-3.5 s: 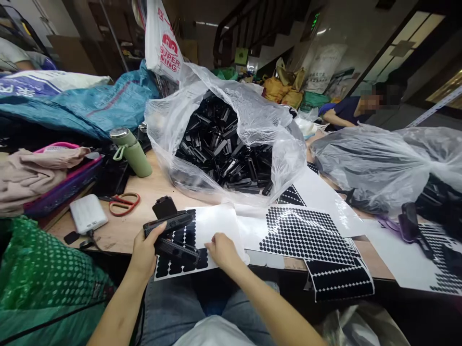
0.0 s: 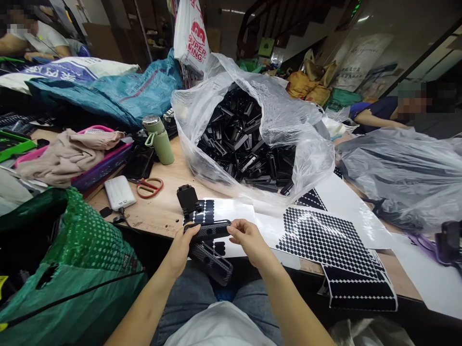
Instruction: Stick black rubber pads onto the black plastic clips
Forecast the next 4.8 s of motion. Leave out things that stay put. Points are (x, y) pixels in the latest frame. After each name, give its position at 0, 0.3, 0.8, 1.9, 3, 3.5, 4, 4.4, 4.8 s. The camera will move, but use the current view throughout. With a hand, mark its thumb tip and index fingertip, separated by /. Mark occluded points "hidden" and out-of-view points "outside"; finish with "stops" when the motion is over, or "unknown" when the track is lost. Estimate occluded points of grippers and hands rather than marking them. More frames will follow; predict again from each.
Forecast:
bunch of black plastic clips: (210, 245) (211, 247) (212, 247) (203, 237) (229, 243) (226, 248) (201, 241) (198, 246) (202, 245)
left hand: (201, 223)/(203, 224) (203, 224)/(204, 225) (203, 226)/(205, 225) (192, 220)/(198, 218) (234, 225)/(226, 223) (233, 228)/(226, 225) (205, 222)/(198, 220) (202, 225)/(194, 224) (203, 230)/(197, 226)
right hand: (228, 226)/(232, 229) (229, 227)/(233, 231) (231, 227)/(232, 231) (260, 214)/(257, 219) (276, 232)/(276, 237) (246, 228)/(245, 234) (226, 239)/(228, 237) (225, 245)/(223, 244) (233, 230)/(234, 233)

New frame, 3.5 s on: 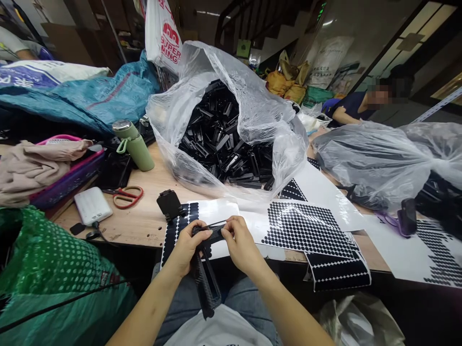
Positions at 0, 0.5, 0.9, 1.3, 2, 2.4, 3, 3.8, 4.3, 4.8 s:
bunch of black plastic clips: (206, 252) (181, 248) (179, 253) (182, 252) (182, 257) (182, 256) outside hidden hidden hidden
left hand: (213, 230)/(207, 228) (185, 228)/(178, 227) (182, 231)/(175, 231) (182, 236)/(177, 233) (185, 239)/(179, 237) (184, 241)/(179, 238) outside (216, 174)/(201, 165) (204, 178)/(190, 169) (222, 185)/(219, 174)
right hand: (226, 229)/(225, 234) (210, 243)/(213, 240) (211, 248)/(208, 248) (213, 232)/(215, 236) (213, 235)/(216, 239) (212, 235)/(215, 239) (194, 245)/(203, 237) (252, 235)/(253, 240) (243, 232)/(242, 237) (247, 209)/(251, 206)

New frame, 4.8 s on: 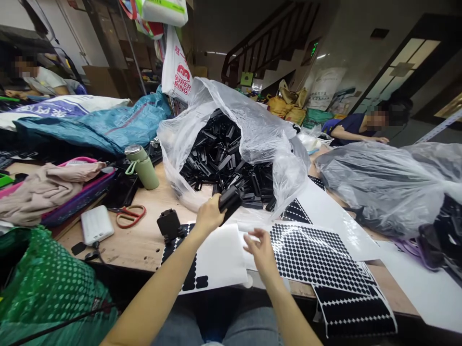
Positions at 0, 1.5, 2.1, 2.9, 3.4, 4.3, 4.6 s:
bunch of black plastic clips: (230, 200) (212, 240) (208, 250) (201, 240) (206, 249) (210, 258) (215, 257)
left hand: (222, 207)/(219, 195) (208, 236)/(205, 230) (207, 237)/(205, 237) (192, 232)/(190, 233) (198, 237)/(200, 239) (206, 243)/(211, 242) (211, 245)/(214, 247)
right hand: (245, 234)/(251, 229) (269, 269)/(269, 272) (219, 240)/(217, 246) (208, 282)/(204, 282) (216, 257)/(218, 260) (213, 251)/(223, 246) (219, 248)/(228, 246)

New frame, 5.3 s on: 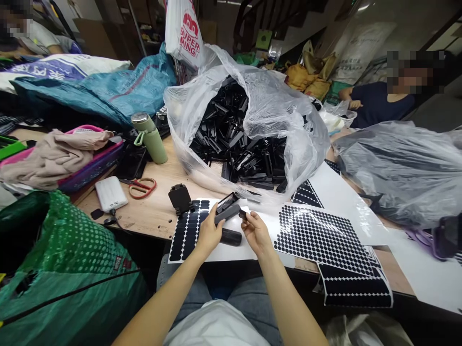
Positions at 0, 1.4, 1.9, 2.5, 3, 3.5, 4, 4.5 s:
bunch of black plastic clips: (227, 209) (230, 225) (231, 226) (234, 226) (236, 224) (233, 219) (220, 201) (228, 225)
oblong black rubber pad: (243, 214) hidden hidden hidden hidden (231, 230) (248, 219) hidden
left hand: (224, 220)/(217, 202) (228, 218)/(233, 216) (230, 219)/(233, 217) (230, 220)/(235, 216) (228, 219)/(232, 217) (225, 216)/(226, 206) (213, 198)/(213, 204) (223, 217)/(226, 217)
right hand: (247, 214)/(253, 215) (234, 225)/(244, 223) (235, 225)/(246, 223) (236, 226)/(245, 226) (243, 222)/(252, 220) (232, 232)/(234, 237) (255, 222)/(255, 226) (232, 226)/(231, 232)

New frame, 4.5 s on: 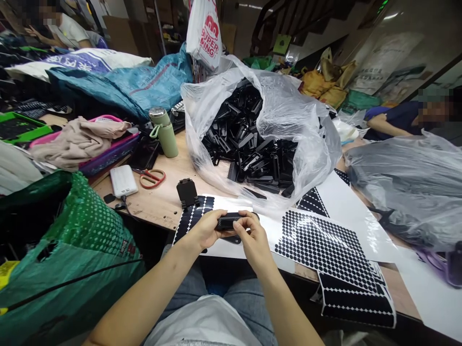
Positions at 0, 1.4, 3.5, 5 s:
black plastic clip: (232, 238) (232, 238) (232, 238) (216, 229)
left hand: (227, 213)/(231, 213) (229, 211)/(232, 213) (206, 215)/(199, 207) (220, 238)/(220, 223)
right hand: (236, 222)/(235, 228) (279, 242)/(281, 245) (282, 236)/(282, 238) (227, 221)/(228, 222)

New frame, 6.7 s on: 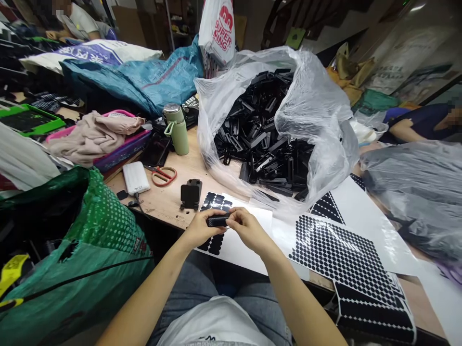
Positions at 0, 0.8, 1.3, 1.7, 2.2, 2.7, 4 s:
bunch of black plastic clips: hidden hidden hidden hidden hidden (239, 167) (190, 217)
white sheet of oblong black pads: (232, 233) (232, 233) (232, 233) (232, 233) (232, 233) (234, 223) (242, 222)
black phone stand: (191, 194) (191, 194) (191, 194) (191, 194) (191, 194) (191, 194) (264, 224)
left hand: (226, 229)/(226, 214) (234, 234)/(233, 219) (205, 226)/(201, 211) (137, 200)/(110, 186) (255, 179)/(245, 172) (236, 178)/(234, 167) (185, 226)/(177, 214)
right hand: (229, 219)/(232, 225) (234, 224)/(234, 230) (224, 225)/(237, 221) (232, 232)/(237, 229) (272, 243)/(273, 246) (269, 219)/(273, 206) (261, 213)/(258, 210)

